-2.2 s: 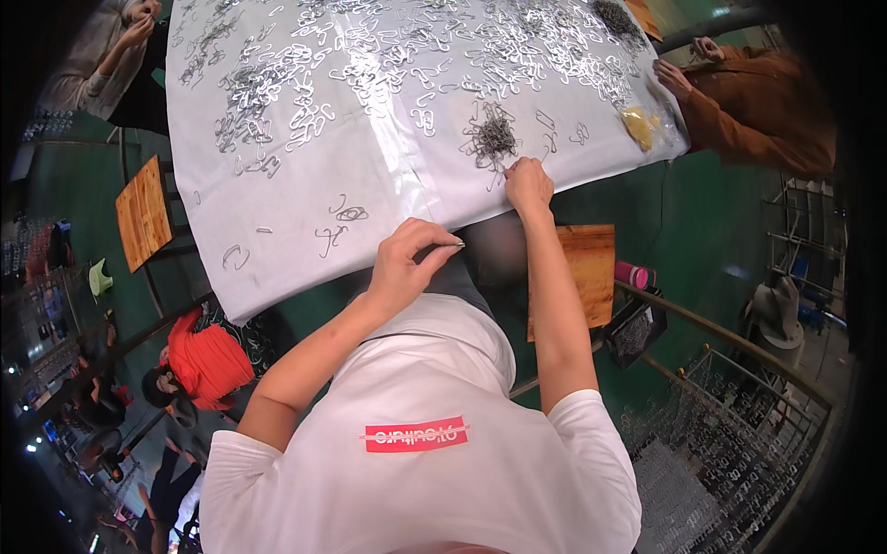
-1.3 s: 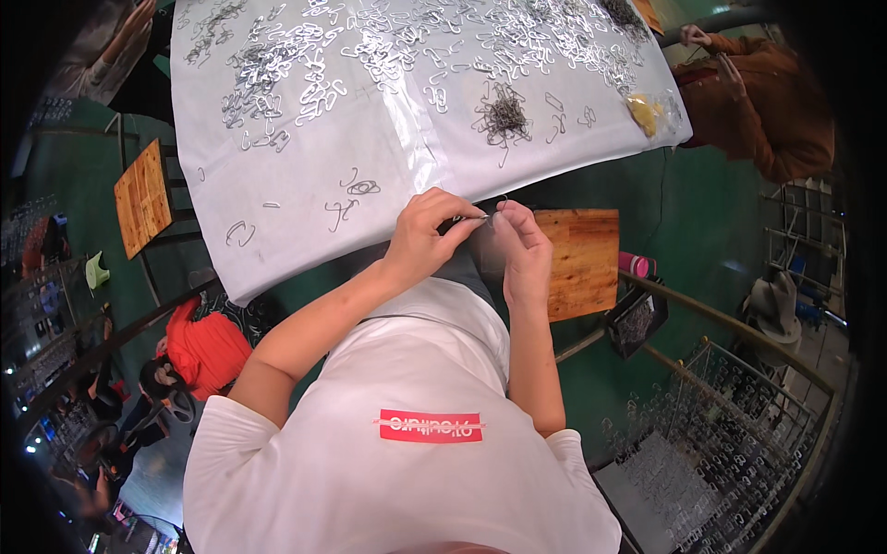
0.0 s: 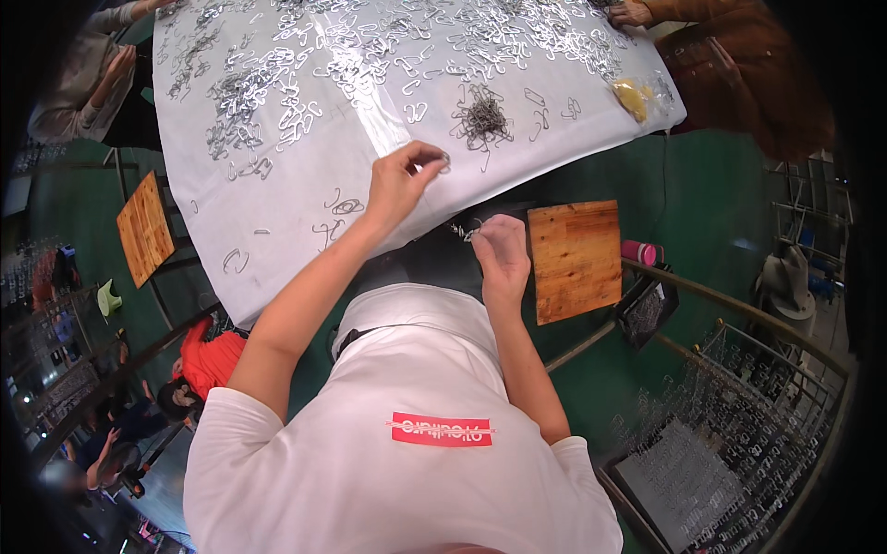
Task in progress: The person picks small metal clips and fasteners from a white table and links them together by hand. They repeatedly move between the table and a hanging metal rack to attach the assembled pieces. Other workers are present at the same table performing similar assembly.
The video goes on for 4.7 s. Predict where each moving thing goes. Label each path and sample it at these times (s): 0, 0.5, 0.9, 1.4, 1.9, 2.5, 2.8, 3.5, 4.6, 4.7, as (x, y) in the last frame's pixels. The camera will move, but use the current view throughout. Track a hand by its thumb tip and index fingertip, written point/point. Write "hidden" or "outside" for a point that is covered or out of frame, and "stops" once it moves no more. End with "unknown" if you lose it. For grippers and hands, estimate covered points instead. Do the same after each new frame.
long chain of linked metal hooks: (463, 233) (462, 228) (457, 237) (455, 224) (454, 233) (463, 235) (448, 233) (435, 244) (455, 234) (455, 233)
thin dark wire hook: hidden hidden hidden (532, 101) (480, 152) (474, 219) hidden hidden hidden hidden
left hand: (440, 165)/(438, 157) (456, 234)/(456, 226) (453, 243)/(453, 233) (454, 240)/(457, 230) (449, 238)/(452, 229) (452, 241)/(452, 230) (425, 175)/(426, 167) (401, 102)/(395, 97) (446, 238)/(450, 230) (447, 238)/(450, 230)
right hand: (473, 237)/(478, 234) (472, 232)/(477, 221) (467, 136)/(478, 110) (534, 97)/(537, 96) (485, 147)/(484, 147) (473, 229)/(476, 225) (469, 241)/(474, 236) (444, 252)/(449, 248) (501, 141)/(501, 137) (502, 108)/(504, 106)

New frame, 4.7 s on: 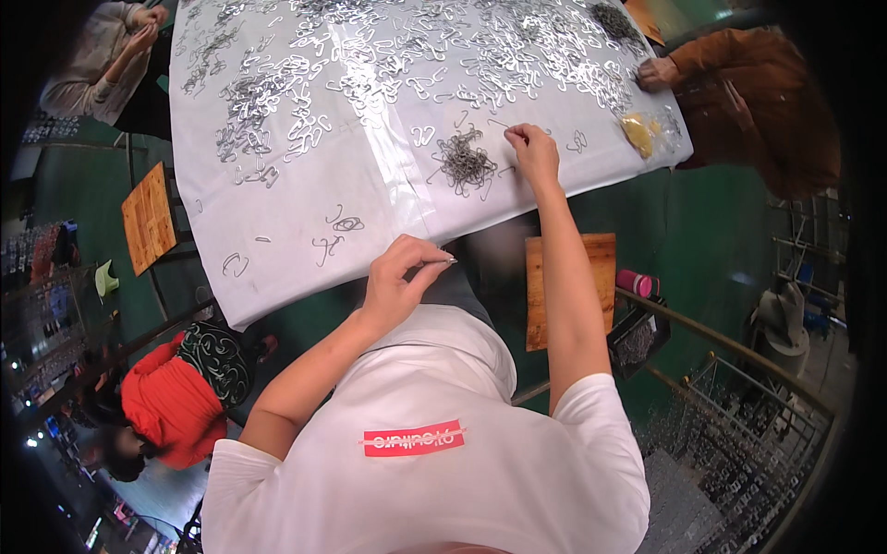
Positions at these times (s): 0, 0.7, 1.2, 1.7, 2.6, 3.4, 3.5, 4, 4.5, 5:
long chain of linked metal hooks: (449, 262) (462, 267) (473, 261) (458, 265) (461, 256) (468, 261) (467, 269) (482, 292) (500, 350) (475, 451)
thin dark wire hook: (498, 123) (485, 227) (485, 259) hidden hidden hidden hidden hidden hidden hidden
thin dark wire hook: hidden hidden hidden hidden hidden hidden (534, 166) (534, 228) (511, 411) (490, 520)
left hand: (441, 266)/(445, 259) (452, 271)/(454, 262) (456, 275)/(461, 267) (420, 140)/(420, 127) (460, 217)/(463, 210) (479, 267)/(482, 259) (479, 272)/(483, 263) (492, 301)/(497, 294) (504, 392)/(512, 387) (474, 481)/(490, 485)
right hand: (508, 137)/(511, 134) (487, 231)/(486, 227) (481, 268)/(483, 266) (472, 277)/(478, 272) (479, 268)/(483, 265) (540, 180)/(544, 183) (535, 166)/(543, 170) (534, 234)/(540, 232) (520, 418)/(525, 410) (483, 519)/(486, 518)

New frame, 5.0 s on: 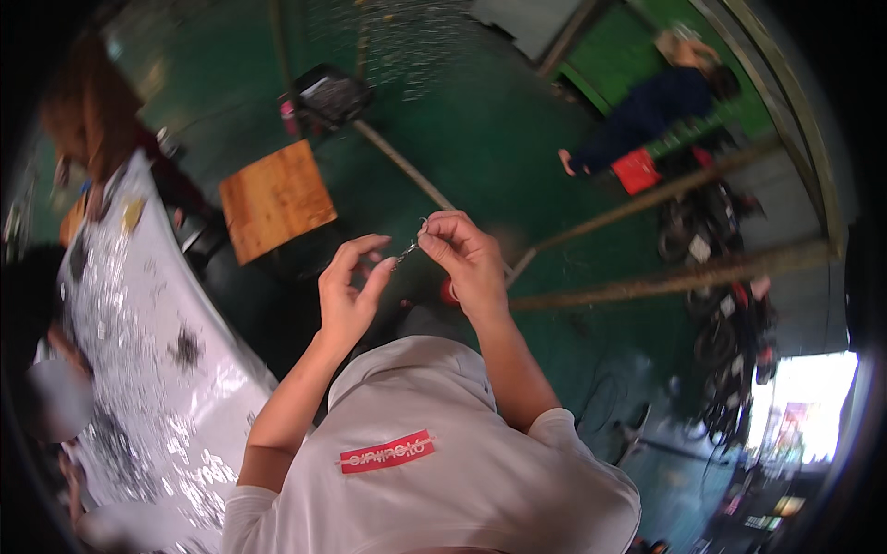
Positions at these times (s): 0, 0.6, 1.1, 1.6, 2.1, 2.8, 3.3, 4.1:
long chain of linked metal hooks: (406, 251) (611, 199) (664, 160) (681, 139) (685, 139) (665, 146) (645, 173) (665, 155)
left hand: (387, 263)/(383, 244) (396, 222)/(398, 213) (395, 201)/(396, 195) (401, 200)/(402, 196) (410, 203)/(410, 200) (388, 232)/(387, 229) (366, 272)/(365, 268) (374, 280)/(372, 276)
right hand: (422, 235)/(424, 231) (713, 143)/(714, 140) (763, 124)/(764, 126) (774, 109)/(776, 112) (769, 99)/(770, 101) (732, 151)/(731, 153) (587, 198)/(593, 198) (584, 183)/(585, 185)

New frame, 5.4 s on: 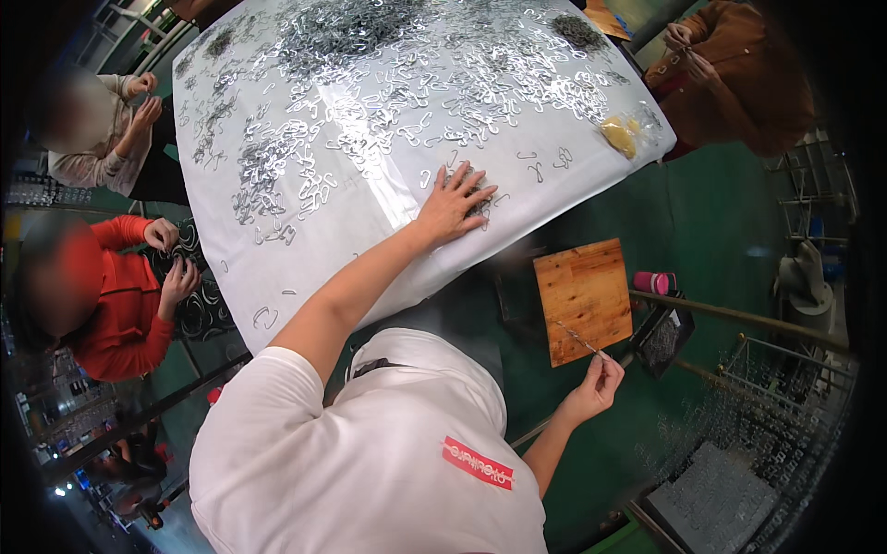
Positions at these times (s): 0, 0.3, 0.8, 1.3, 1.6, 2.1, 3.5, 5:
short chain of linked metal hooks: (578, 338) (566, 303) (545, 294) (518, 295) (504, 297) (492, 282) (495, 299) (499, 268)
flat silver hook: (424, 179) (422, 176) (420, 171) (477, 250) (511, 288) hidden hidden hidden
left hand: (483, 216)/(493, 186) (464, 186)/(462, 167) (423, 179)/(421, 173) (468, 238)/(468, 221) (499, 281)/(489, 244) (482, 286)/(492, 276) (487, 305)/(484, 279) (420, 156)/(411, 130)
right hand: (598, 358)/(600, 355) (590, 321)/(591, 317) (559, 301)/(562, 295) (526, 296)/(527, 292) (512, 297)/(514, 292) (500, 219)/(496, 213) (505, 295)/(505, 293) (516, 279)/(519, 273)

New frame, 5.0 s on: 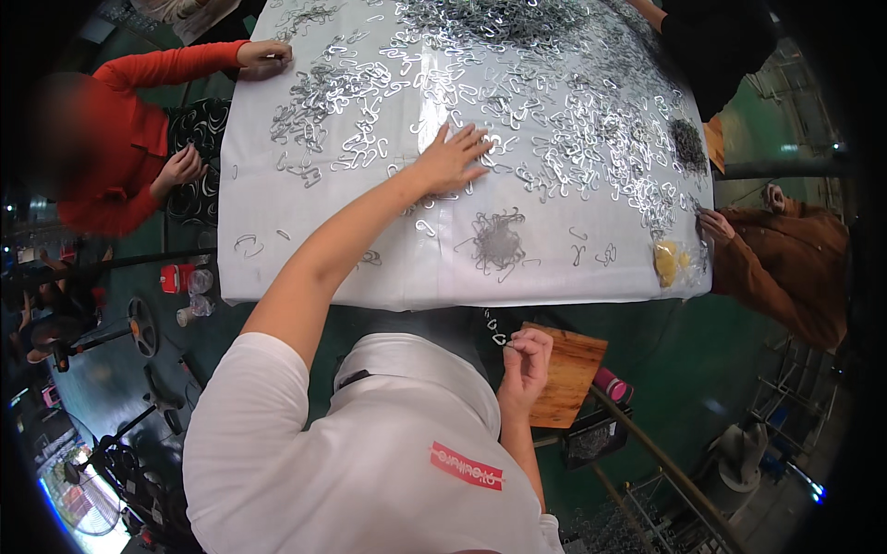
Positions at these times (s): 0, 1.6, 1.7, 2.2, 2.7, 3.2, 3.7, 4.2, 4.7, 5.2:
short chain of linked metal hooks: (495, 330) (467, 360) (464, 360) (471, 352) (469, 349) (471, 344) (469, 347) (472, 343) (478, 352) (470, 345)
left hand: (481, 172)/(488, 141) (405, 187)/(403, 178) (404, 184)/(402, 177) (414, 212)/(411, 207) (470, 345)/(472, 336) (463, 346)/(467, 338) (463, 349)/(466, 342) (465, 345)/(470, 337) (466, 353)/(469, 343) (429, 235)/(432, 228)
right hand: (504, 348)/(511, 346) (476, 362)/(479, 359) (476, 362)/(479, 358) (474, 354)/(478, 349) (473, 347)/(477, 342) (494, 239)/(508, 222) (490, 229)/(487, 224) (492, 271)/(491, 266) (487, 353)/(488, 353) (483, 355)/(487, 353)

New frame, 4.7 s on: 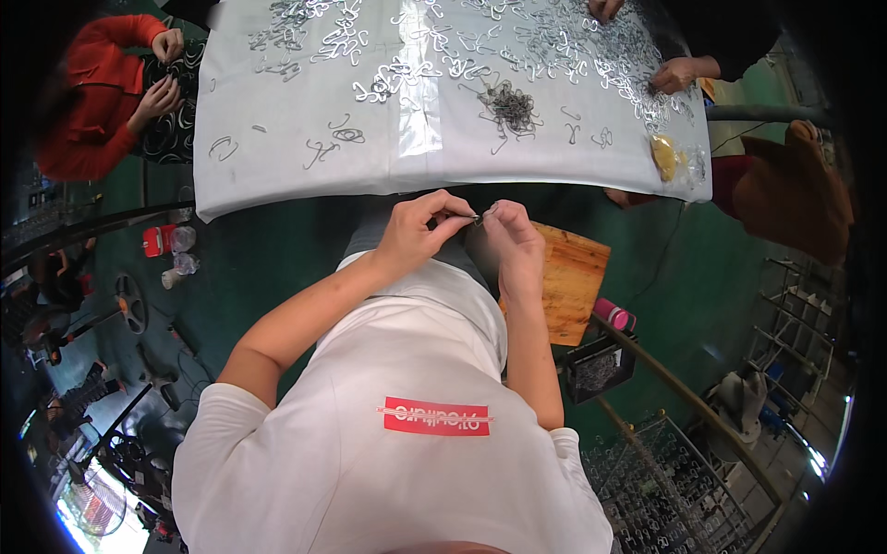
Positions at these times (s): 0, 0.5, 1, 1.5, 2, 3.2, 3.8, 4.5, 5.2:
short chain of linked metal hooks: (477, 219) (467, 211) (460, 206) (478, 194) (474, 196) (483, 211) (477, 203) (481, 189) (474, 195)
left hand: (462, 222)/(465, 210) (414, 114)/(416, 107) (442, 139)/(446, 131) (469, 193)/(475, 186) (465, 199)/(474, 191) (471, 214)/(478, 204) (429, 80)/(434, 71) (473, 189)/(478, 182) (463, 198)/(470, 189)
right hand: (487, 219)/(488, 217) (482, 224)/(487, 219) (472, 211)/(474, 207) (484, 193)/(485, 188) (466, 91)/(466, 91) (493, 202)/(494, 200) (487, 212)/(490, 207) (471, 201)/(474, 195) (503, 147)/(504, 144)

